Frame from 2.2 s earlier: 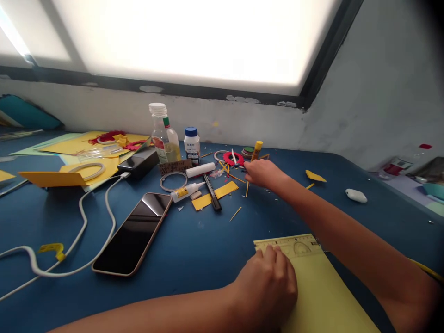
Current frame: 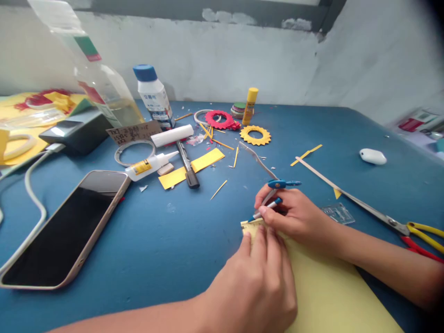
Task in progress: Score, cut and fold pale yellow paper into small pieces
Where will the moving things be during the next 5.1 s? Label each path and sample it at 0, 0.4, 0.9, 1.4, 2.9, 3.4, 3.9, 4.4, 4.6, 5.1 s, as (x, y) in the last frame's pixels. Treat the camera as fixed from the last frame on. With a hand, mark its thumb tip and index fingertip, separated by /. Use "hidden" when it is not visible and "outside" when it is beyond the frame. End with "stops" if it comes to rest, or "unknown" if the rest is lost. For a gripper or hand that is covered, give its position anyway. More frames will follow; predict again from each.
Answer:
pale yellow paper sheet: (326, 296) (326, 296) (326, 296) (326, 296) (326, 296) (326, 296) (326, 296) (326, 296) (326, 296) (328, 317)
clear plastic ruler: (298, 223) (295, 225) (294, 226) (294, 225) (299, 226) (307, 231) (333, 293) (301, 253) (294, 250) (285, 231)
blue and silver drawing compass: (275, 186) (301, 180) (305, 178) (305, 178) (341, 164) (372, 181) (383, 191) (402, 210) (344, 256) (371, 229)
small yellow paper triangle: hidden hidden hidden hidden (337, 235) (337, 235) (371, 325) (337, 300) (335, 287) (337, 248)
left hand: (284, 273)/(285, 236) (282, 269)/(286, 237) (281, 269)/(286, 239) (281, 269)/(285, 239) (283, 270)/(286, 238) (289, 276)/(287, 248) (292, 296)/(293, 273) (277, 257)/(255, 213) (284, 263)/(253, 224) (282, 252)/(248, 237)
right hand: (261, 210)/(259, 214) (282, 203)/(282, 205) (284, 202)/(285, 204) (284, 200)/(284, 203) (299, 186)/(297, 190) (310, 191)/(304, 193) (315, 196)/(305, 198) (336, 231)/(343, 231) (322, 291)/(333, 272) (336, 247)/(346, 243)

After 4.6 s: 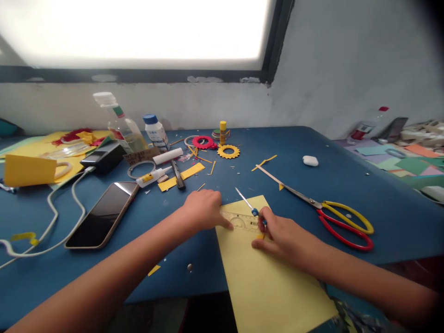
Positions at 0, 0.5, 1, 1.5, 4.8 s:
pale yellow paper sheet: (267, 264) (264, 260) (231, 195) (237, 202) (230, 199)
clear plastic ruler: (243, 222) (236, 209) (209, 212) (207, 193) (236, 209)
blue and silver drawing compass: (255, 213) (272, 199) (252, 177) (254, 205) (230, 173)
small yellow paper triangle: (261, 237) (271, 219) (258, 193) (248, 173) (248, 173)
left hand: (235, 229)/(220, 210) (232, 221)/(214, 216) (221, 204)/(215, 207) (192, 206)/(197, 199) (235, 234)/(233, 223)
right hand: (257, 242)/(263, 230) (273, 220)/(276, 216) (242, 205)/(252, 192) (252, 223)/(248, 204) (222, 182)/(223, 197)

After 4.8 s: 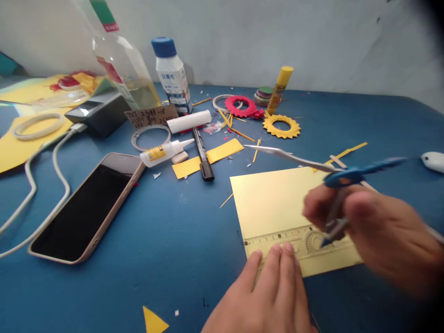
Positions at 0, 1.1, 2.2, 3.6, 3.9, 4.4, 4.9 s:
blue and silver drawing compass: (341, 179) (282, 200) (297, 188) (335, 182) (330, 191) stops
left hand: (321, 312)/(299, 262) (311, 305)/(300, 260) (310, 309)/(300, 261) (311, 310)/(302, 263) (309, 305)/(300, 262) stops
right hand: (319, 198)/(296, 219) (246, 220)/(256, 230) (270, 206)/(282, 221) (288, 222)/(298, 218) (289, 225)/(295, 227) stops

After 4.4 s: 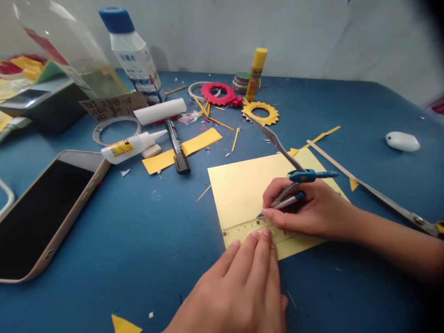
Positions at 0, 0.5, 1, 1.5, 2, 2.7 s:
pale yellow paper sheet: (271, 205) (271, 205) (271, 205) (283, 205) (283, 203) (257, 246)
clear plastic ruler: (284, 227) (284, 227) (287, 226) (325, 279) (325, 279) (305, 253)
blue and silver drawing compass: (300, 177) (300, 175) (305, 153) (377, 156) (382, 270) (350, 277)
left hand: (282, 284)/(276, 244) (283, 286)/(277, 245) (285, 290)/(278, 248) (251, 225)/(244, 206) (242, 194)/(222, 185) (219, 284)/(205, 291)
right hand: (264, 212)/(270, 213) (265, 213)/(269, 214) (265, 194)/(266, 191) (321, 196)/(316, 193) (377, 269)/(364, 270) (342, 270)/(339, 254)

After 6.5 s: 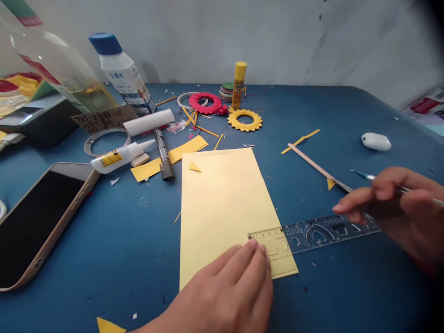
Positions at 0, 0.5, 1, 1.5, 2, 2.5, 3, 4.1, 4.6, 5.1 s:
pale yellow paper sheet: (228, 213) (228, 213) (228, 213) (228, 213) (228, 213) (228, 213) (228, 213) (228, 213) (228, 213) (225, 240)
clear plastic ruler: (312, 235) (307, 239) (306, 234) (304, 236) (305, 234) (312, 232) (312, 232) (307, 239) (324, 241) (316, 253)
blue and silver drawing compass: hidden (333, 171) (297, 171) (306, 171) (308, 173) (286, 194) (292, 194) (318, 185) (415, 237) (383, 280)
left hand: (264, 288)/(274, 264) (280, 310)/(284, 254) (283, 304)/(283, 257) (279, 298)/(282, 255) (282, 302)/(283, 257) (282, 298)/(283, 257) (280, 297)/(282, 253) (279, 297)/(282, 254) (268, 256)/(282, 233) (265, 222)/(253, 195)

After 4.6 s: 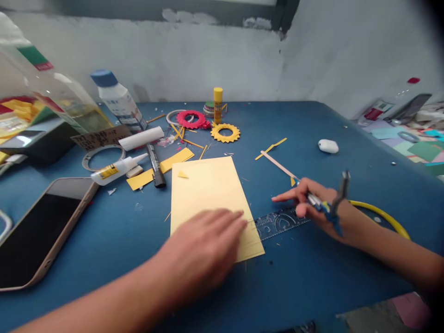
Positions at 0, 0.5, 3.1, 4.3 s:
pale yellow paper sheet: (210, 203) (211, 238) (192, 263) (192, 263)
clear plastic ruler: (277, 223) (279, 236) (258, 208) (264, 209)
blue and silver drawing compass: (331, 213) (322, 248) (291, 226) (299, 228)
left hand: (239, 238)/(251, 222) (240, 216)/(232, 195) (239, 244)/(247, 221) (238, 240)/(245, 221)
right hand: (289, 205)/(301, 205) (297, 241)/(304, 229) (274, 214)/(285, 213) (281, 218)/(286, 218)

